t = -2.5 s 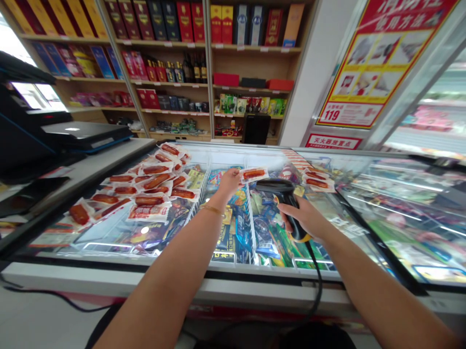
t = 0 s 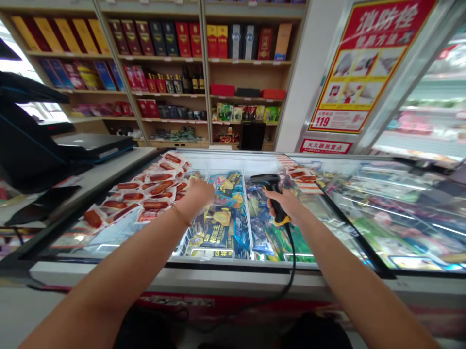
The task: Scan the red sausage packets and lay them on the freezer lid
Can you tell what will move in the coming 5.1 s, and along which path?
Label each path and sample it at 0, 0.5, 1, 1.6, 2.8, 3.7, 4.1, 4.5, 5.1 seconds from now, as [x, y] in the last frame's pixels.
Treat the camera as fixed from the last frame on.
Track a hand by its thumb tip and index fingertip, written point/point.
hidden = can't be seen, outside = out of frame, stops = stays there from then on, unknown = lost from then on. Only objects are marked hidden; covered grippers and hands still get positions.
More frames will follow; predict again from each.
black and yellow barcode scanner: [274, 194] [276, 200] [274, 202] [269, 204] [350, 191] [280, 188] [261, 198] [257, 202] [257, 203]
red sausage packet: [186, 195] [216, 186] [250, 200] [237, 184] hidden [308, 186] stops
left hand: [210, 197]/[210, 193] [230, 196]/[230, 196] [246, 199]/[234, 201] [231, 186]/[233, 188] unknown
right hand: [264, 192]/[269, 194] [267, 198]/[267, 199] [264, 202]/[269, 203] [258, 206]/[262, 205] [334, 187]/[341, 193] [269, 187]/[273, 187] [251, 197]/[256, 198] [249, 202]/[252, 201] [247, 203]/[254, 204]

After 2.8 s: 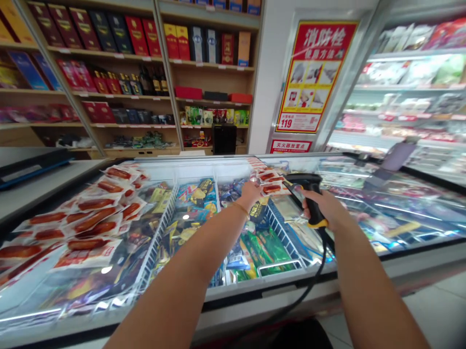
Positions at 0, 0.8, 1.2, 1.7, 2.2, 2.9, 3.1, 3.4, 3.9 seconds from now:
black and yellow barcode scanner: [311, 194] [245, 199] [226, 213] [223, 217] [221, 219] [220, 222] [219, 223] [215, 228] [211, 228]
red sausage packet: hidden hidden hidden hidden [181, 202] [182, 212] [184, 209] [180, 203] [178, 204]
right hand: [297, 191]/[304, 197] [233, 199]/[238, 198] [215, 213]/[221, 213] [213, 219]/[218, 217] [209, 222]/[219, 220] [207, 225]/[218, 223] [205, 227]/[216, 226] [200, 231]/[209, 231] [199, 235]/[207, 231]

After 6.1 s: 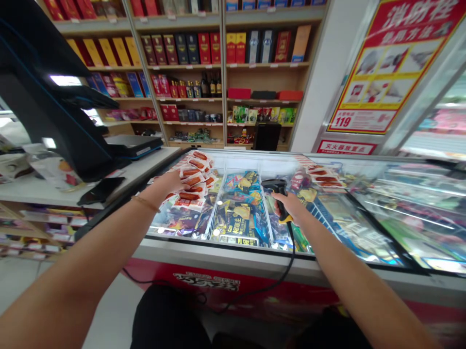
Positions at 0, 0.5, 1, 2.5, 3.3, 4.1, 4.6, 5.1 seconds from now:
black and yellow barcode scanner: [280, 196] [282, 195] [276, 200] [366, 188] [301, 187] [283, 194] [291, 192] [286, 195]
red sausage packet: [189, 174] [226, 168] [247, 176] [323, 165] [322, 173] stops
red sausage packet: [189, 196] [189, 196] [189, 196] [189, 196] [189, 196] [204, 172] [252, 187] [250, 184]
left hand: [190, 189]/[182, 183] [216, 168]/[215, 172] [236, 177]/[238, 176] [311, 164]/[312, 162] [251, 178]/[252, 175] [204, 177]/[202, 180] [250, 181]/[250, 182] unknown
right hand: [271, 194]/[276, 197] [273, 193]/[278, 198] [267, 203]/[271, 203] [351, 185]/[357, 188] [290, 185]/[295, 188] [274, 192]/[279, 196] [282, 189]/[286, 193] [276, 193]/[279, 195]

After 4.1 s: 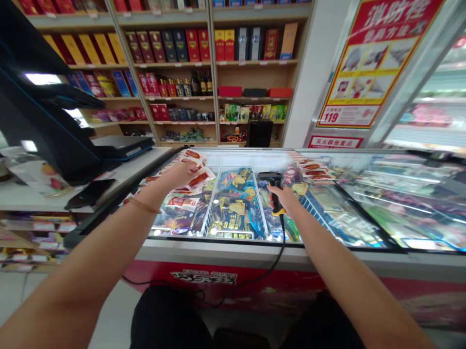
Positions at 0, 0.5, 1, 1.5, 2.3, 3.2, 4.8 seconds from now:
black and yellow barcode scanner: [275, 188] [282, 185] [277, 189] [267, 196] [293, 184] [352, 173] [281, 188]
red sausage packet: [197, 170] [245, 183] [243, 180] [242, 177] [250, 174] [318, 163] [313, 167]
red sausage packet: [181, 203] [181, 203] [181, 203] [181, 203] [181, 203] [181, 203] [241, 186]
left hand: [197, 175]/[195, 179] [243, 177]/[243, 178] unknown
right hand: [267, 187]/[272, 190] [273, 183]/[278, 186] [268, 187]/[271, 189] [257, 201]/[260, 200] [282, 183]/[286, 185] [342, 170]/[347, 174] [273, 186]/[276, 189]

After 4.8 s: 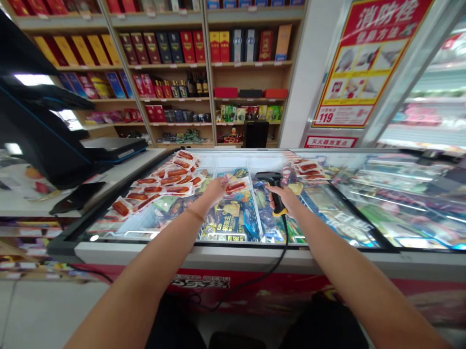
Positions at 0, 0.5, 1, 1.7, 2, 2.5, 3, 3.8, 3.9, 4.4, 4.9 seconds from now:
black and yellow barcode scanner: [275, 189] [269, 191] [270, 193] [265, 194] [265, 194] [267, 194] [330, 177] [343, 174] [339, 177] [294, 177] [276, 185]
red sausage packet: [235, 187] [237, 178] [235, 176] [234, 173] [234, 173] [236, 174] [263, 167] [301, 158] [300, 158] hidden hidden
left hand: [225, 186]/[226, 190] [229, 180]/[231, 176] unknown
right hand: [266, 187]/[270, 189] [261, 190]/[264, 191] [260, 191]/[264, 191] [257, 197]/[263, 199] [256, 198]/[261, 200] [257, 195]/[263, 195] [318, 175]/[323, 177] [332, 170]/[337, 174] [328, 173]/[334, 176] [284, 174]/[290, 176] [267, 182]/[271, 185]

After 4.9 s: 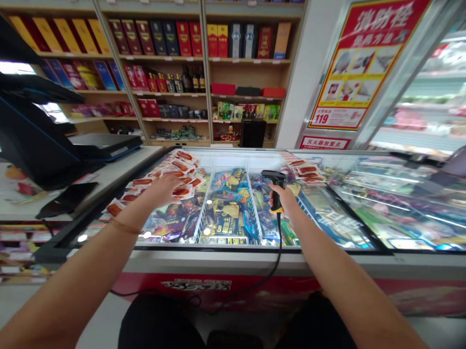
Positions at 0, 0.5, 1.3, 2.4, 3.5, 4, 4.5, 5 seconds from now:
black and yellow barcode scanner: [277, 188] [277, 188] [274, 191] [272, 193] [265, 197] [318, 181] [345, 183] [322, 182]
red sausage packet: hidden [217, 185] [241, 196] [244, 181] [240, 174] [270, 166] [318, 165] [311, 164]
left hand: [182, 199]/[184, 189] [220, 190]/[216, 190] [239, 210]/[229, 205] [239, 189]/[238, 179] [231, 183]/[235, 172] [256, 178]/[259, 167] [302, 166]/[303, 158] [260, 179]/[259, 170]
right hand: [268, 185]/[272, 188] [268, 185]/[273, 188] [265, 187]/[271, 190] [263, 190]/[265, 191] [255, 198]/[258, 199] [306, 177]/[312, 180] [335, 177]/[340, 183] [311, 179]/[317, 182]

